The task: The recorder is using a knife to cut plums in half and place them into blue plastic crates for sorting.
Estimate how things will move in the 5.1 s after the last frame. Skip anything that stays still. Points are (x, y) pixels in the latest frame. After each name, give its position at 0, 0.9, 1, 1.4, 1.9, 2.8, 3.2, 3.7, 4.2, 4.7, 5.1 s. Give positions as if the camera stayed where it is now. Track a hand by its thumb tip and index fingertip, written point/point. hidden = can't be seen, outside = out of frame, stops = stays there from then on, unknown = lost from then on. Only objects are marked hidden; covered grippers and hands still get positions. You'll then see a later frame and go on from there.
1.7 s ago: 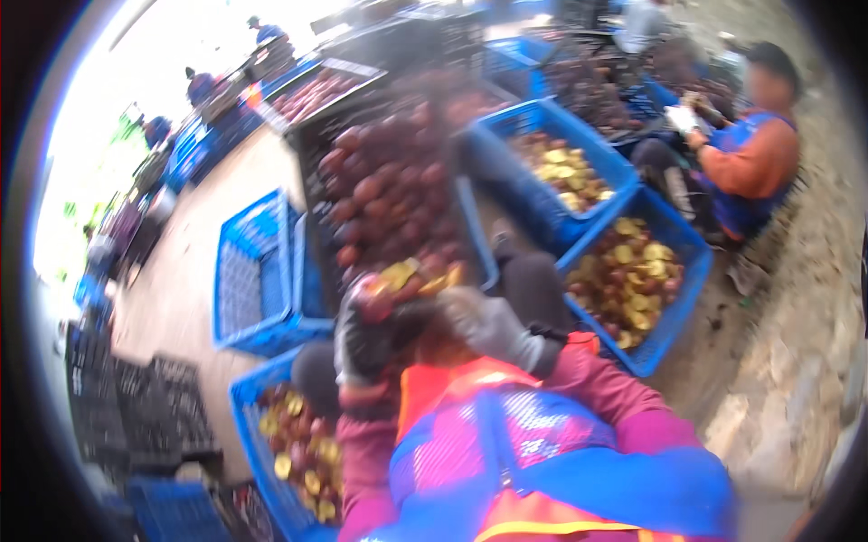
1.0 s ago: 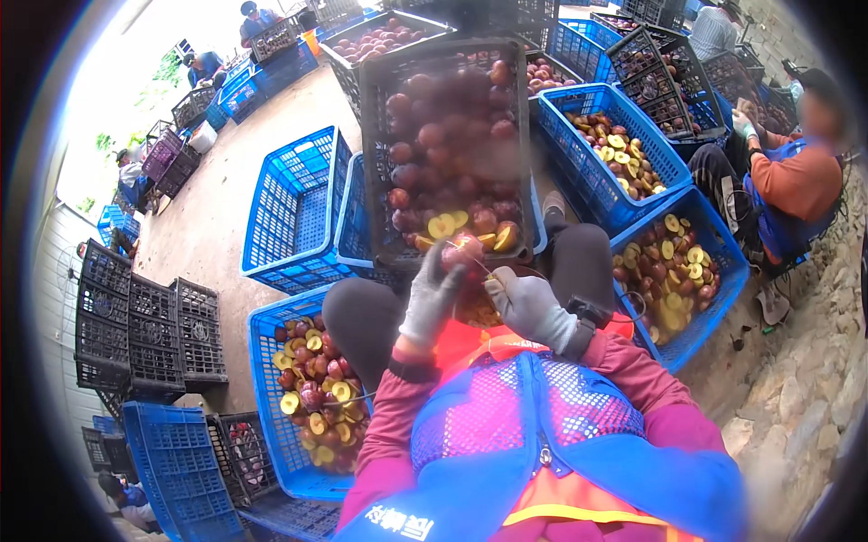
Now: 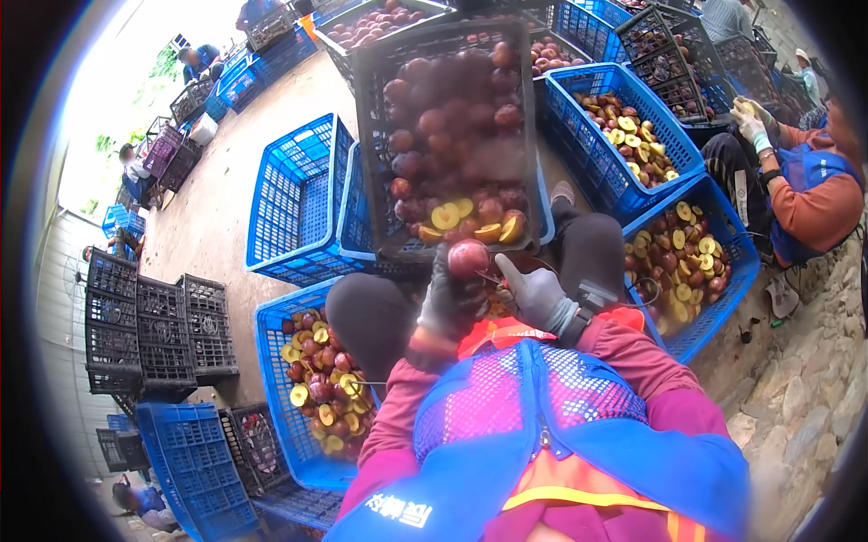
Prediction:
red-handled knife: (491, 280) (509, 243) (513, 250) (512, 222) (537, 186) (582, 240) (572, 241) (563, 237) (550, 208) (602, 221) (700, 283)
red plum: (468, 260) (500, 263) (500, 266) (478, 279) (415, 265) hidden hidden hidden hidden hidden hidden
left hand: (437, 247)/(476, 270) (478, 258)/(498, 266) (482, 263)/(504, 271) (487, 284)/(499, 279) (421, 269)/(423, 255) (489, 196)/(485, 184) (502, 187)/(484, 187) (503, 191)/(490, 182) (498, 227)/(506, 212) (530, 231)/(523, 208) (689, 197)/(676, 198)
right hand: (498, 291)/(498, 252) (490, 264)/(503, 255) (487, 270)/(502, 261) (502, 231)/(488, 244) (527, 175)/(519, 187) (581, 242)/(563, 252) (564, 246)/(550, 257) (559, 240)/(548, 240) (553, 228)/(536, 195) (603, 239)/(597, 220) (697, 296)/(692, 275)

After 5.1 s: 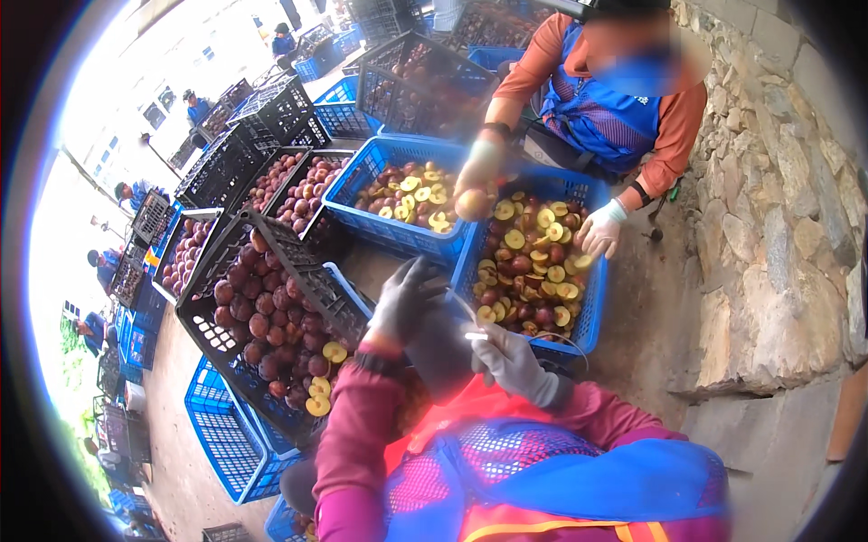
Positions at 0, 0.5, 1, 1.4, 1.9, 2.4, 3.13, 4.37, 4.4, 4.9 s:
red-handled knife: (475, 329) (529, 291) (438, 282) (310, 408) (299, 468) (311, 459) (315, 476) (350, 454) (348, 450) (329, 438)
red-yellow plum: (472, 205) (479, 212) (397, 294) (284, 455) (287, 511) (297, 502) (266, 505) (284, 475) (279, 477) (304, 469)
left hand: (418, 263)/(425, 261) (461, 210)/(478, 210) (384, 312)/(397, 291) (281, 453)/(312, 422) (286, 506)/(305, 463) (310, 484)/(314, 460) (293, 492)/(281, 472) (291, 468)/(306, 456) (284, 468)/(301, 457) (307, 455)/(323, 443)
right hand: (476, 346)/(464, 328) (530, 304)/(515, 297) (444, 290)/(425, 278) (324, 416)/(304, 399) (306, 480)/(289, 460) (322, 472)/(314, 449) (324, 486)/(320, 478) (352, 456)/(334, 434) (351, 453)/(334, 430) (314, 459)/(319, 447)

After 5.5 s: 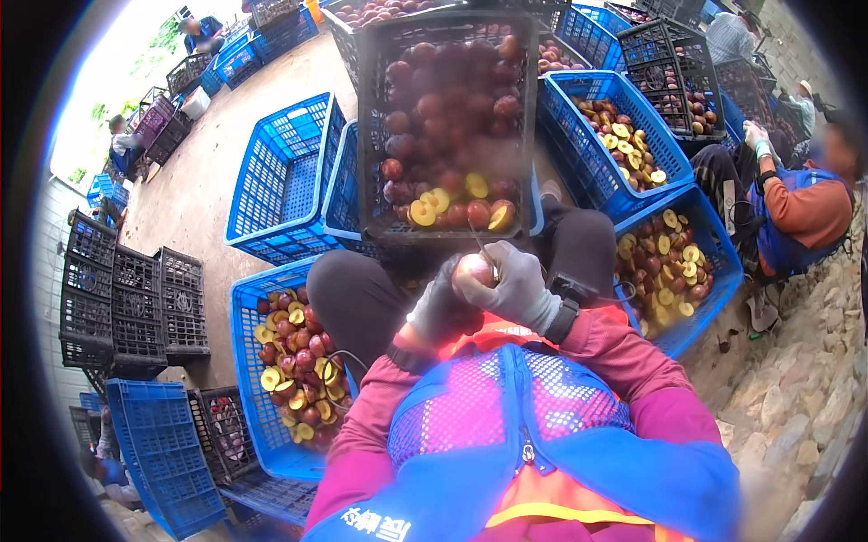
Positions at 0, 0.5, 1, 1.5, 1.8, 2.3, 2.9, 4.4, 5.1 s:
red-handled knife: (486, 256) (509, 254) (498, 255) (528, 261) (531, 267) (500, 259) (528, 270) (501, 212) (520, 213)
red-yellow plum: (473, 274) (487, 260) (483, 269) (476, 274) (433, 254) (242, 363) hidden hidden hidden
bright red plum: hidden hidden hidden hidden hidden hidden hidden (480, 230) (458, 196)
left hand: (472, 274)/(480, 270) (476, 250)/(497, 265) (489, 270)/(499, 276) (490, 286)/(496, 271) (424, 248)/(446, 250) (254, 350)/(246, 338) (402, 189)/(382, 168) (482, 232)/(487, 217) (467, 210)/(457, 177)
right hand: (460, 281)/(482, 267) (474, 269)/(487, 251) (469, 274)/(486, 259) (522, 224)/(496, 229) (532, 212)/(501, 219) (501, 214)/(480, 220) (515, 258)/(504, 262) (500, 221)/(491, 220) (517, 219)/(516, 203)

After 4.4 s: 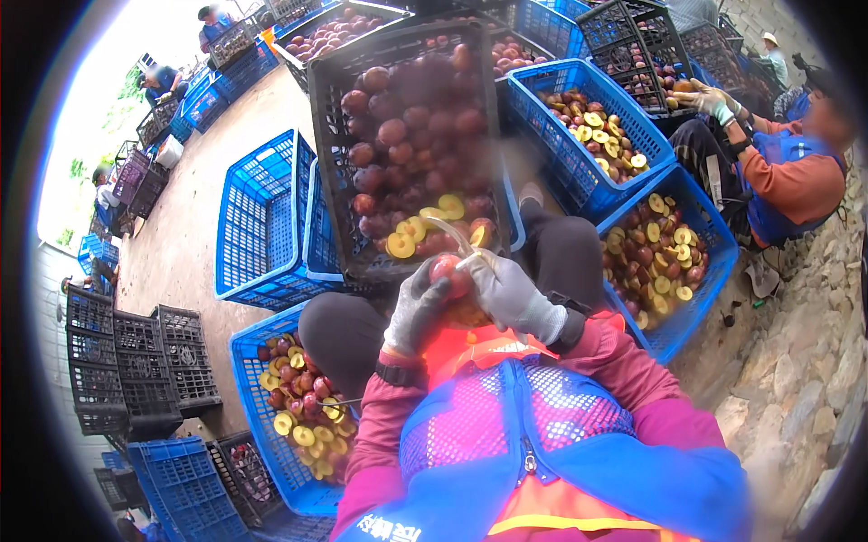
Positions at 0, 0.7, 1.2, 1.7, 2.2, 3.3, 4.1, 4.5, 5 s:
red-handled knife: (469, 252) (488, 251) (472, 283) (458, 285) (486, 295) (473, 319) (482, 250) (442, 257) (478, 259)
bright red plum: (449, 276) (419, 247) (443, 262) (426, 266) (411, 264) (472, 302) (436, 297) (427, 270) hidden
left hand: (450, 282)/(456, 259) (430, 262)/(416, 226) (447, 270)/(438, 248) (417, 261)/(416, 251) (401, 266)/(424, 266) (475, 317)/(477, 307) (447, 305)/(438, 271) (421, 263)/(432, 247) (332, 248)/(307, 232)
right hand: (468, 263)/(460, 260) (486, 260)/(483, 241) (469, 295)/(472, 279) (464, 302)/(473, 293) (488, 300)/(491, 260) (465, 306)/(481, 299) (461, 219)/(454, 241) (438, 266)/(436, 244) (481, 271)/(476, 272)

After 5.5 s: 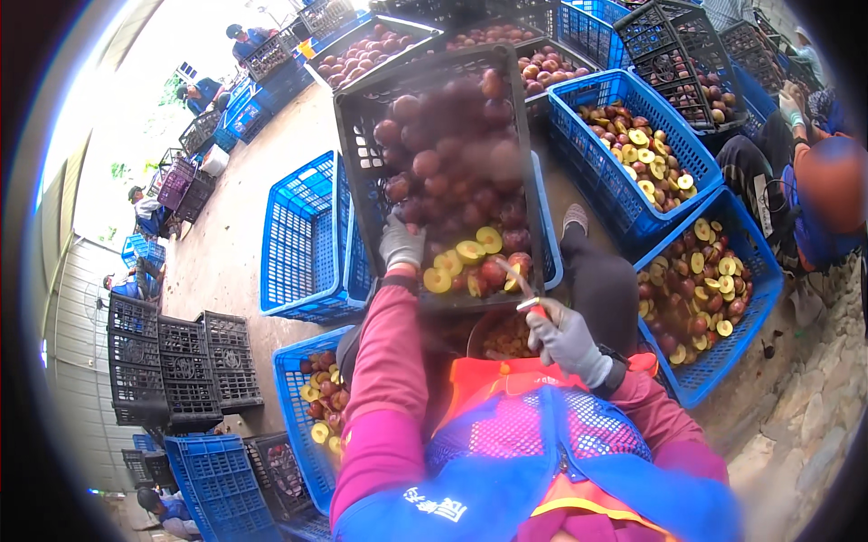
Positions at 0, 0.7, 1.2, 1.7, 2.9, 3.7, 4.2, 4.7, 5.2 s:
red-handled knife: (530, 301) (479, 301) (481, 313) (498, 308) (472, 344) (517, 310) (480, 350) (464, 353) (442, 376)
dark red plum: hidden (452, 319) (465, 340) (417, 328) (441, 320) (444, 336) (483, 352) (467, 357) (450, 374)
left hand: (423, 226)/(404, 219) (422, 320)/(457, 305) (456, 338)/(477, 329) (428, 333)/(420, 310) (440, 323)/(437, 315) (454, 347)/(457, 334) (494, 366)/(489, 351) (477, 375)/(481, 354) (461, 388)/(469, 370)
right hand: (532, 314)/(522, 310) (481, 321)/(474, 292) (489, 327)/(482, 333) (494, 323)/(496, 305) (474, 362)/(481, 351) (495, 348)/(499, 321) (465, 371)/(487, 355) (450, 378)/(470, 361) (436, 395)/(458, 371)

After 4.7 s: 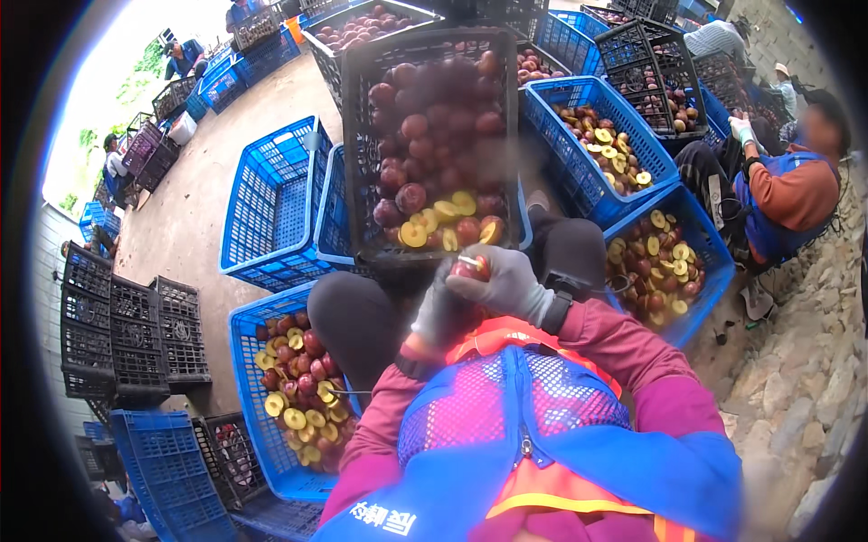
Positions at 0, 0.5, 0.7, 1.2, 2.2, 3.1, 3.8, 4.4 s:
red-handled knife: (469, 263) (445, 285) (458, 303) (462, 283) (536, 256) (513, 236) (507, 204) (466, 245)
dark red plum: (469, 271) (452, 286) (457, 298) (468, 283) (516, 245) hidden hidden hidden
large purple plum: (411, 198) (411, 198) (411, 198) (411, 198) (411, 198) hidden (440, 215) (443, 269)
left hand: (476, 292)/(480, 273) (462, 302)/(469, 286) (466, 310)/(477, 296) (466, 284)/(482, 287) (471, 209)/(466, 196) (419, 191)/(396, 187) (419, 212)/(441, 200) (413, 271)/(451, 254)
right hand: (455, 286)/(472, 274) (439, 305)/(462, 281) (458, 314)/(467, 289) (462, 294)/(468, 270) (533, 233)/(518, 249) (515, 245)/(504, 243) (515, 202)/(494, 208) (474, 256)/(464, 228)

